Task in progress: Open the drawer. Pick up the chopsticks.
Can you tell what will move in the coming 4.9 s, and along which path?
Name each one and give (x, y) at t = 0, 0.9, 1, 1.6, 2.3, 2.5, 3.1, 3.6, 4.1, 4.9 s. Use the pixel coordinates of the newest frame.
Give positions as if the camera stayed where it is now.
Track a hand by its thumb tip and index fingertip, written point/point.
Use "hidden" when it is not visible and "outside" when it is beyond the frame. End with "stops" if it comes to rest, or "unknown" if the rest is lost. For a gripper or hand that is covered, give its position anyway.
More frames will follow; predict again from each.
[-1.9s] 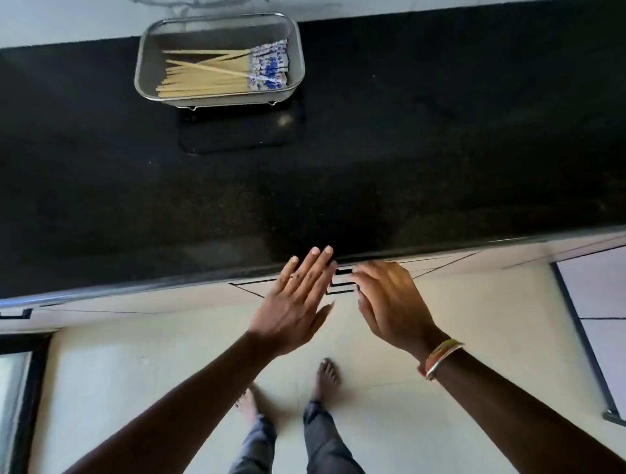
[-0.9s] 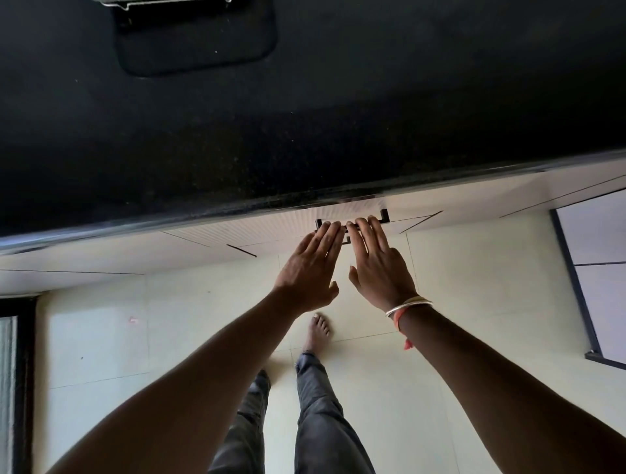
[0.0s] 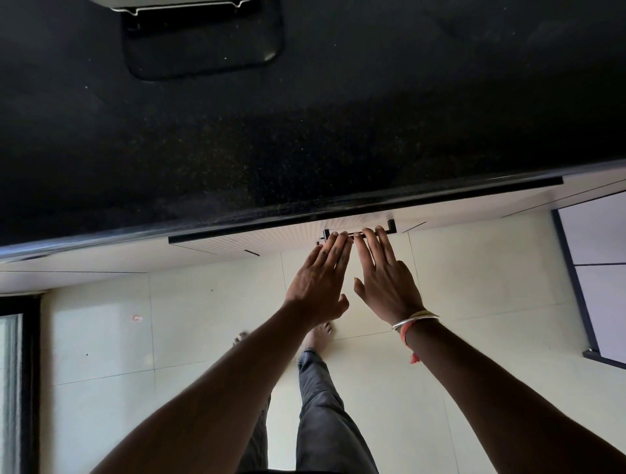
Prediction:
black-edged kitchen drawer: (360, 220) (364, 260) (366, 265) (370, 292) (340, 282) stops
left hand: (345, 295)/(346, 240) (345, 402)/(362, 342) (346, 414)/(364, 353) (343, 438)/(372, 392) (293, 391)/(320, 335) (227, 194)/(247, 153) outside outside outside outside
right hand: (362, 278)/(363, 236) (382, 382)/(380, 334) (384, 393)/(382, 345) (388, 438)/(388, 384) (363, 376)/(362, 334) (249, 168)/(255, 153) outside outside outside outside

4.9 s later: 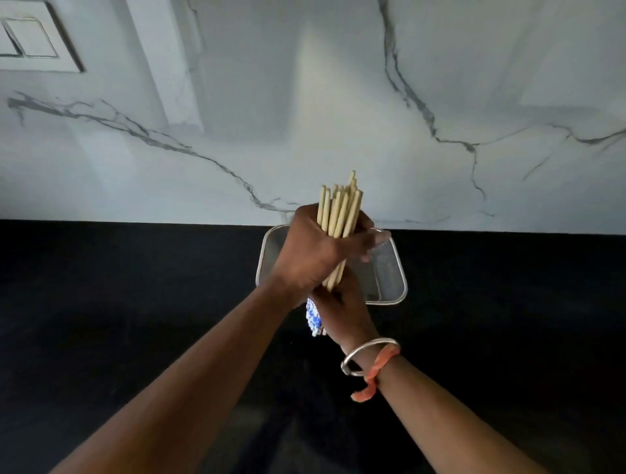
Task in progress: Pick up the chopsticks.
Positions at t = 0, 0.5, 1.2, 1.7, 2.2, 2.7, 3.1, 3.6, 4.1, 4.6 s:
bunch of wooden chopsticks with blue-patterned ends: (331, 254) (342, 340) (329, 354) (338, 360) (344, 389) (334, 405) (381, 421) (406, 436) (412, 452) (398, 429)
left hand: (382, 238)/(362, 232) (385, 325)/(352, 348) (373, 352)/(345, 368) (384, 343)/(368, 357) (385, 414)/(380, 406) (352, 378)/(361, 383) (401, 399)/(427, 414) (416, 414)/(428, 415) (425, 428)/(431, 429) (394, 401)/(414, 411)
right hand: (302, 274)/(297, 258) (318, 354)/(316, 330) (304, 374)/(307, 341) (313, 397)/(324, 406) (334, 416)/(329, 392) (333, 443)/(335, 425) (389, 415)/(386, 421) (416, 439)/(413, 433) (422, 462)/(420, 456) (416, 447)/(407, 433)

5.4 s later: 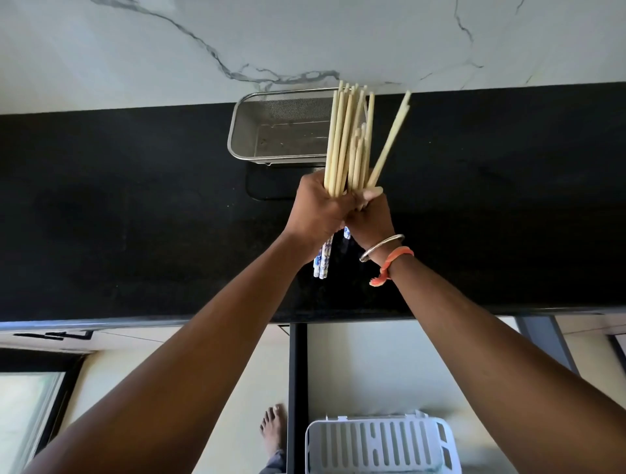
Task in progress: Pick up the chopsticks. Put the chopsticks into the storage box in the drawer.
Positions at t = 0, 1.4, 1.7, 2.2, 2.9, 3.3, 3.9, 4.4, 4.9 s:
bunch of wooden chopsticks with blue-patterned ends: (340, 186) (335, 185) (334, 201) (286, 269) (288, 275) (290, 276) (281, 276) stops
left hand: (370, 199)/(366, 189) (364, 196)/(354, 173) (365, 198)/(357, 193) (295, 250)/(307, 258) (300, 262)/(312, 272) (301, 262)/(314, 273) (293, 263)/(305, 273) stops
right hand: (337, 203)/(334, 198) (334, 203)/(338, 207) (336, 244)/(348, 248) (385, 445)/(397, 448) (369, 460)/(381, 449) (379, 444)/(372, 439) (393, 443)/(386, 444) (371, 440)/(376, 441) (380, 437)/(380, 445)

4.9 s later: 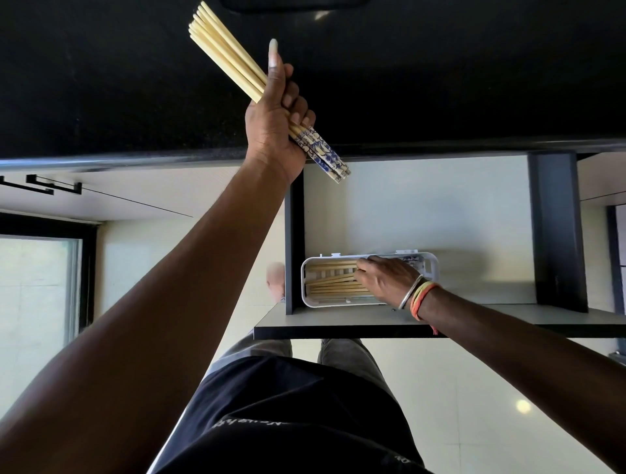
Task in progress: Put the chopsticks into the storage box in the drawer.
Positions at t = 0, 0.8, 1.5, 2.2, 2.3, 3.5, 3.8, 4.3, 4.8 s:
bunch of wooden chopsticks with blue-patterned ends: (269, 98) (298, 77) outside outside (313, 2) (365, 275) stops
left hand: (281, 69)/(296, 79) (322, 49)/(337, 69) outside outside outside (329, 277)/(337, 267) (324, 276)/(345, 268) (355, 301)/(358, 266) (351, 304)/(355, 266)
right hand: (371, 272)/(371, 278) (362, 191)/(365, 150) (307, 24)/(330, 47) (309, 31)/(334, 58) (307, 64)/(343, 85) (390, 277)/(390, 271) (397, 271)/(392, 274) (394, 272)/(385, 265) (398, 279)/(384, 269)

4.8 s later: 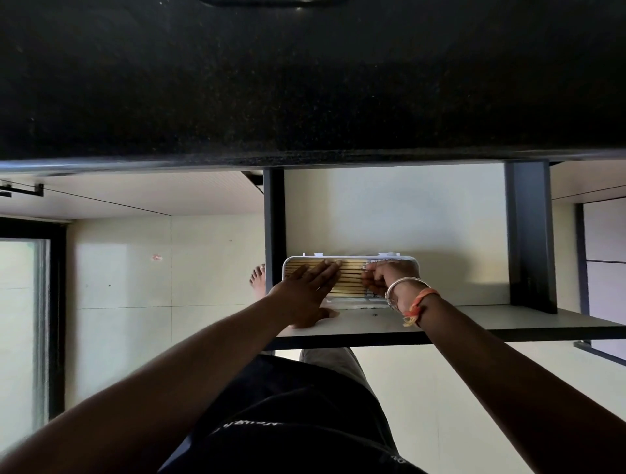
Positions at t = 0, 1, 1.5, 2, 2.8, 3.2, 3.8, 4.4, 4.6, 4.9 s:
left hand: (333, 309)/(338, 270) (309, 300)/(338, 282) (315, 310)/(337, 276) (348, 305)/(312, 271) (351, 285)/(304, 269) (345, 293)/(301, 269) (352, 291)/(305, 269) (363, 300)/(322, 289) (373, 294)/(325, 286) (373, 303)/(335, 271)
right hand: (379, 283)/(365, 274) (379, 284)/(366, 282) (383, 277)/(370, 278) (387, 276)/(372, 280) (409, 284)/(400, 269) (413, 278)/(403, 269) (414, 283)/(403, 263) (413, 273)/(410, 280) (412, 270)/(410, 282) (411, 271)/(412, 285)

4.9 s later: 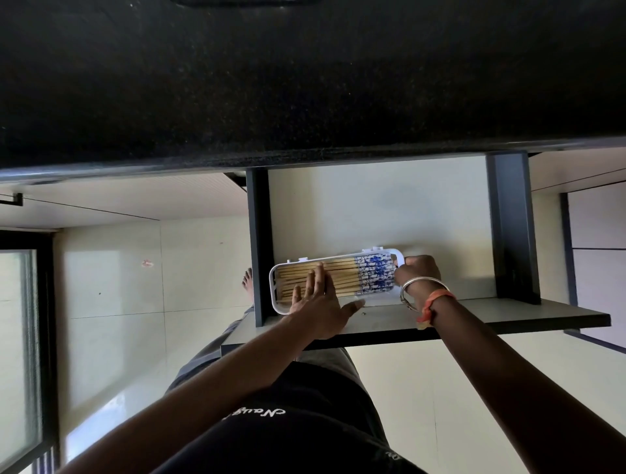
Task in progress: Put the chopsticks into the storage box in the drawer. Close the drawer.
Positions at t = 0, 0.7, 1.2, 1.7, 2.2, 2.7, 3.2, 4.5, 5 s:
black-edged kitchen drawer: (391, 247) (391, 247) (391, 247) (391, 247) (391, 247) (391, 247) (396, 232) (364, 175) (364, 175)
left hand: (360, 299)/(323, 269) (340, 314)/(345, 279) (328, 310)/(346, 282) (334, 327)/(328, 271) (332, 304)/(308, 249) (336, 342)/(304, 276) (325, 285)/(286, 226) (280, 169)/(279, 108) (261, 142)/(280, 105)
right hand: (397, 266)/(398, 279) (399, 278)/(398, 282) (401, 280)/(397, 283) (399, 284)/(409, 263) (388, 277)/(378, 247) (395, 307)/(412, 273) (400, 266)/(431, 225) (386, 163)/(403, 112) (412, 137)/(399, 113)

